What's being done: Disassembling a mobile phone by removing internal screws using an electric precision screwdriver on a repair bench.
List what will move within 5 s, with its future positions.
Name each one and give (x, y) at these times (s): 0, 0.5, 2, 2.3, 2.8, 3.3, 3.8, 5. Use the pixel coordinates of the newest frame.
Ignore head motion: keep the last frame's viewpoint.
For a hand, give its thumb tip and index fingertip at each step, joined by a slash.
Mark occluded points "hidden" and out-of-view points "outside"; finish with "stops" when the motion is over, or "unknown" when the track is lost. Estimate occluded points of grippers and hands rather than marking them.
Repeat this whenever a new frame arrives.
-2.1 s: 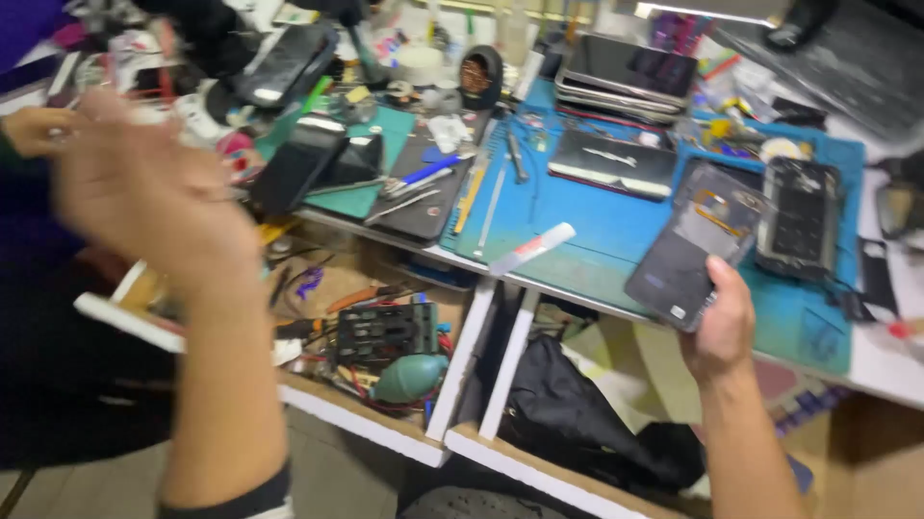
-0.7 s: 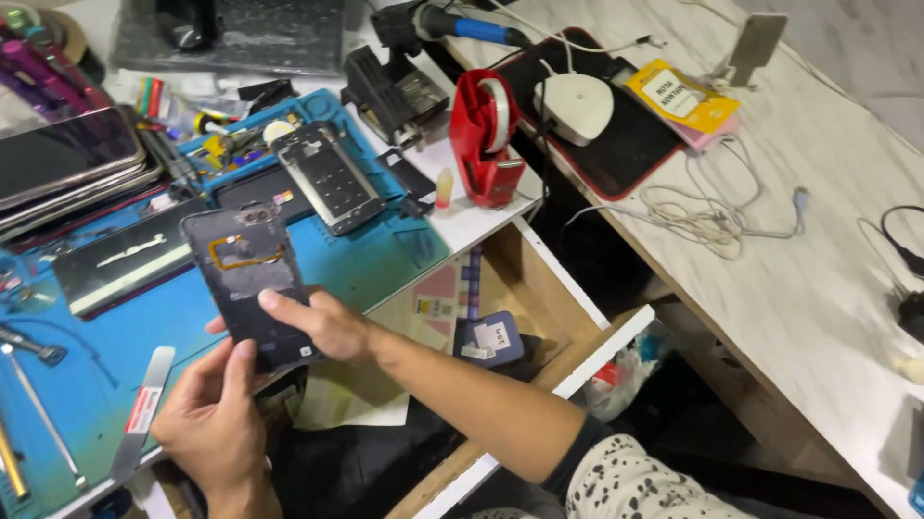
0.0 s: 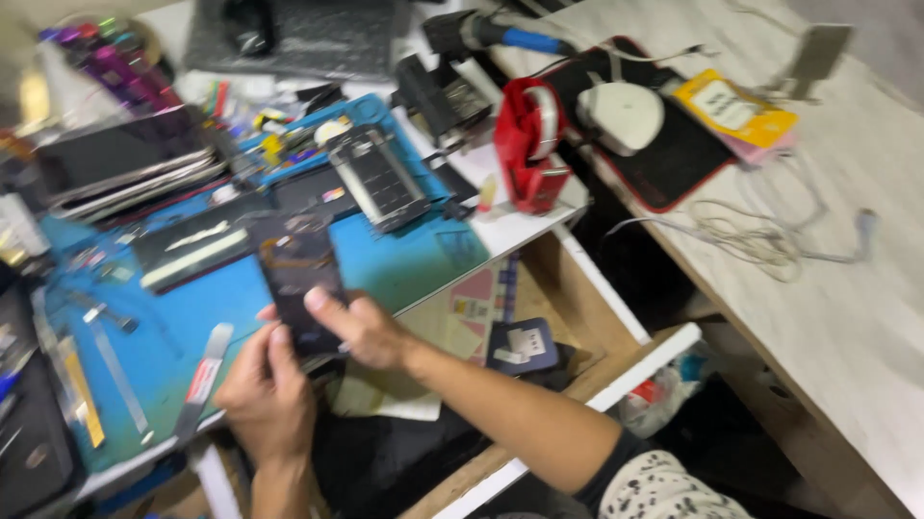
dark phone back cover with orange flex cable: (302, 281) (329, 256) (339, 248) (340, 244) (338, 245) (338, 246) (349, 240) (321, 266)
left hand: (276, 333)/(281, 321) (285, 331)/(277, 317) (284, 325)/(290, 323) (266, 328)/(286, 324) (272, 328)/(296, 333) (284, 326)/(292, 346) (256, 328)/(269, 345) (275, 358)/(266, 352)
right hand: (307, 295)/(270, 316) (333, 266)/(293, 255) (342, 264)/(294, 275) (349, 253)/(303, 261) (342, 264)/(297, 272) (329, 270)/(302, 263) (349, 250)/(310, 254) (327, 271)/(282, 293)

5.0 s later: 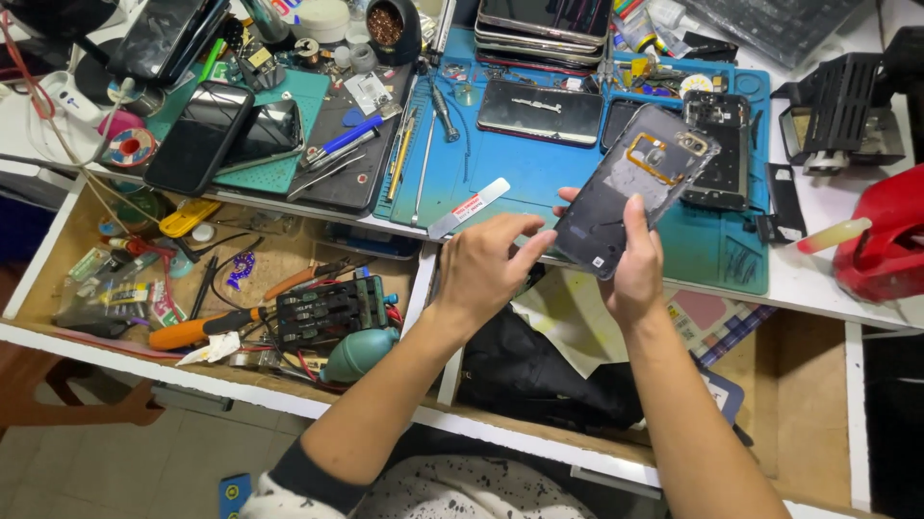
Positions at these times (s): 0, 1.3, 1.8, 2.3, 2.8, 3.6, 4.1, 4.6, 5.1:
dark phone back cover with orange flex cable: (635, 190) (592, 206) (588, 203) (629, 193) (626, 193) (629, 193) (622, 194) (617, 194) (628, 193)
left hand: (552, 234)/(541, 225) (547, 203)/(545, 211) (546, 199)/(534, 215) (526, 199)/(505, 224) (466, 306)/(441, 306) (418, 258)/(456, 239) (269, 242)/(245, 289) (274, 325)/(285, 271) (195, 345)/(219, 322)
right hand: (639, 197)/(583, 191) (574, 209)/(547, 230) (579, 213)/(557, 239) (627, 200)/(588, 196) (625, 200)/(594, 184) stops

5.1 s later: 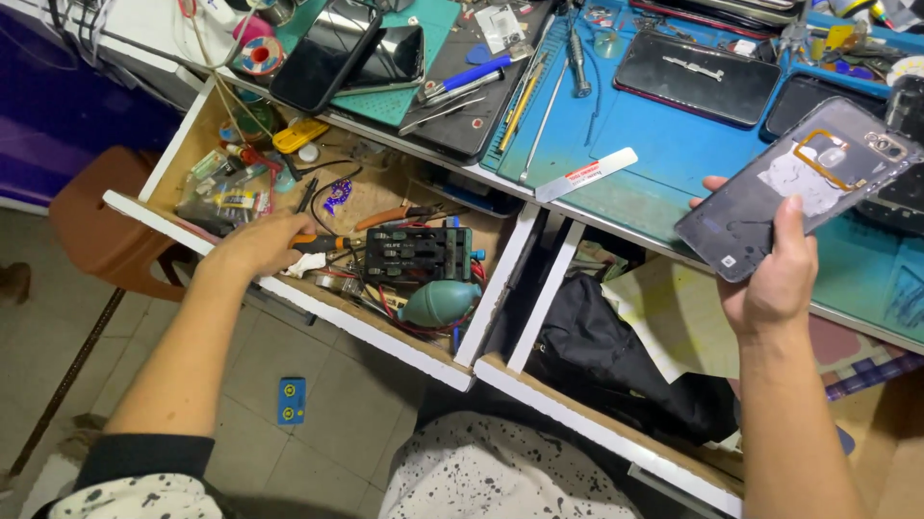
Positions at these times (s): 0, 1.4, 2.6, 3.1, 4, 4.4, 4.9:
dark phone back cover with orange flex cable: (797, 187) (898, 194) (910, 200) (820, 196) (788, 185) (728, 198) (733, 189)
orange and black electric rotary tool: (310, 241) (720, 175) (752, 180) (681, 231) (620, 209) (606, 166) (606, 172)
left hand: (290, 257)/(312, 240) (720, 262)/(703, 160) (714, 293)/(720, 163) (656, 266)/(679, 214) (614, 235)/(612, 159) (595, 237)/(565, 117) (605, 255)/(573, 121)
right hand: (794, 199)/(747, 172) (859, 208)/(837, 142) (853, 214)/(875, 145) (771, 215)/(781, 154) (735, 224)/(748, 186) (738, 231)/(778, 184) (760, 204)/(785, 169)

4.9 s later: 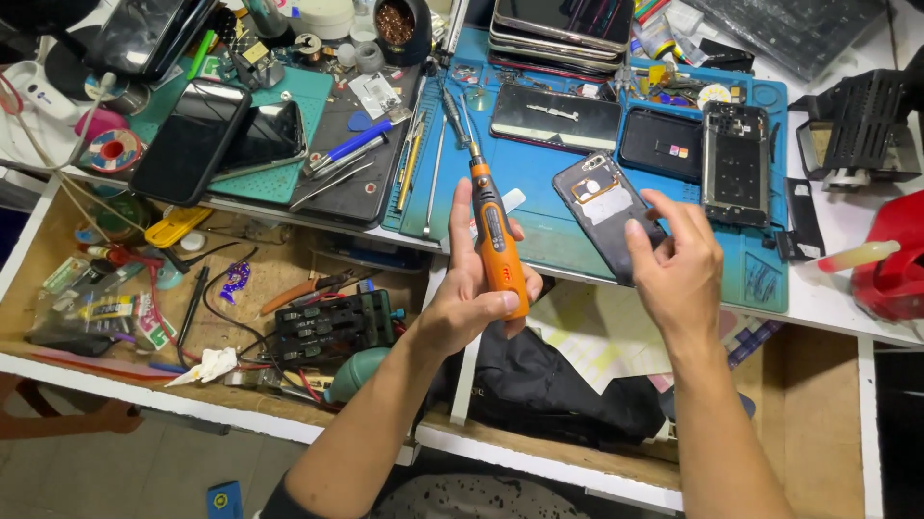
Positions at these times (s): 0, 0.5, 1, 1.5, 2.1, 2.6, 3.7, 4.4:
orange and black electric rotary tool: (495, 242) (535, 261) (593, 300) (567, 309) (567, 322) (565, 309) (568, 307) (505, 312)
left hand: (516, 304)/(462, 181) (546, 308)/(509, 202) (520, 220)/(540, 176) (561, 235)/(545, 235) (559, 250)/(572, 255) (560, 236)/(535, 237) (558, 228)/(565, 230) (495, 261)/(501, 280)
right hand: (634, 226)/(645, 194) (622, 228)/(597, 193) (612, 249)/(568, 246) (567, 251)/(531, 267) (568, 270)/(535, 293) (559, 263)/(529, 269) (570, 259)/(540, 270) (582, 316)/(579, 338)

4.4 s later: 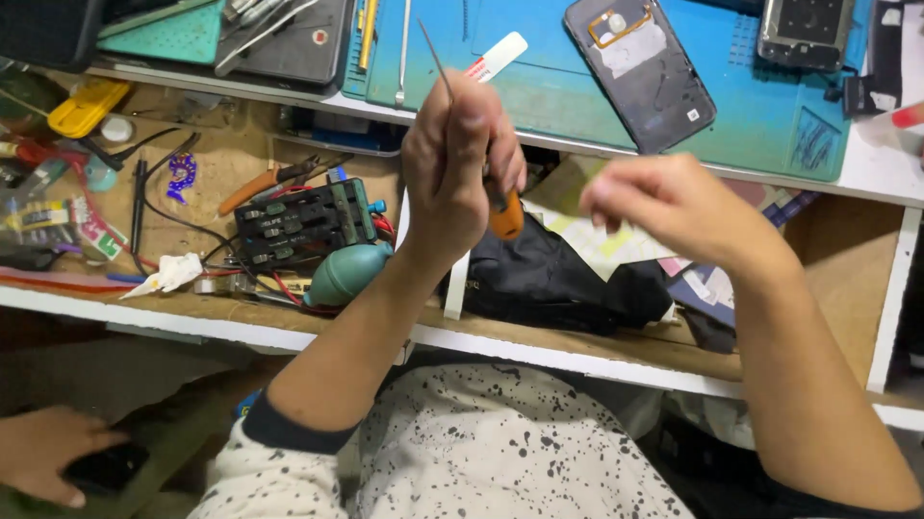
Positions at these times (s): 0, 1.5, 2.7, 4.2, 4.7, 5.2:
orange and black electric rotary tool: (495, 187) (507, 228) (449, 304) hidden (521, 302) (517, 298)
black fabric bag: (563, 285) (582, 235) (576, 290) stops
left hand: (479, 112)/(490, 144) (516, 245)/(502, 252) (186, 406)/(255, 268) (620, 209)/(647, 225) (601, 178)/(608, 241) (570, 185)/(572, 235)
right hand: (591, 194)/(586, 222) (533, 261)/(524, 257) (412, 154)/(376, 181) unknown

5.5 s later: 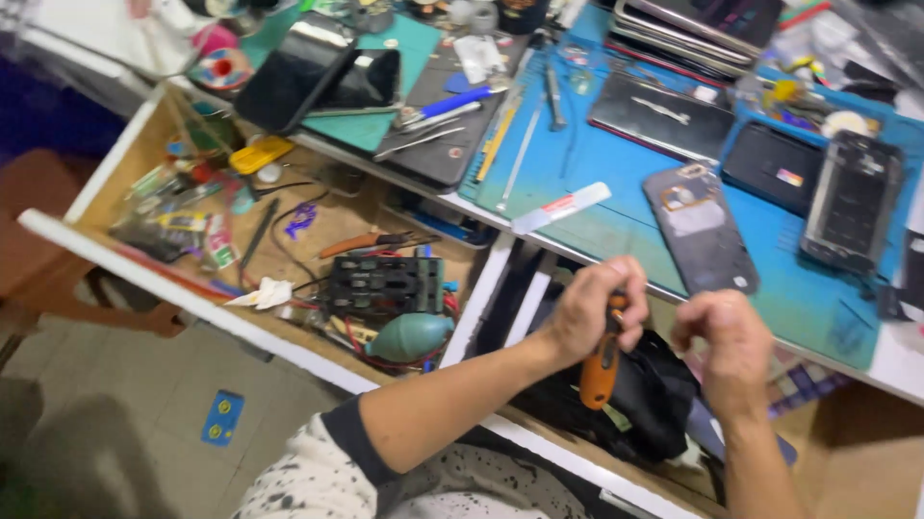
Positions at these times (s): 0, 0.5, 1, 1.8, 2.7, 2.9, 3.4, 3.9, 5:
orange and black electric rotary tool: (606, 346) (651, 352) (676, 358) (688, 379) (711, 338) (697, 328) (690, 340) (698, 378) (705, 381)
left hand: (626, 267)/(632, 297) (660, 255)/(679, 277) (721, 281)/(704, 276) (743, 297)/(669, 322) (737, 314)/(662, 299) (745, 291)/(676, 313) (757, 286)/(701, 322) (770, 297)/(678, 313) (767, 286)/(693, 315)
right hand: (721, 305)/(685, 319) (677, 316)/(623, 331) (705, 303)/(648, 332) (725, 327)/(650, 353) (703, 326)/(676, 353) (701, 321)/(670, 337) (699, 322)/(672, 342) (711, 331)/(667, 356) (732, 329)/(668, 358)

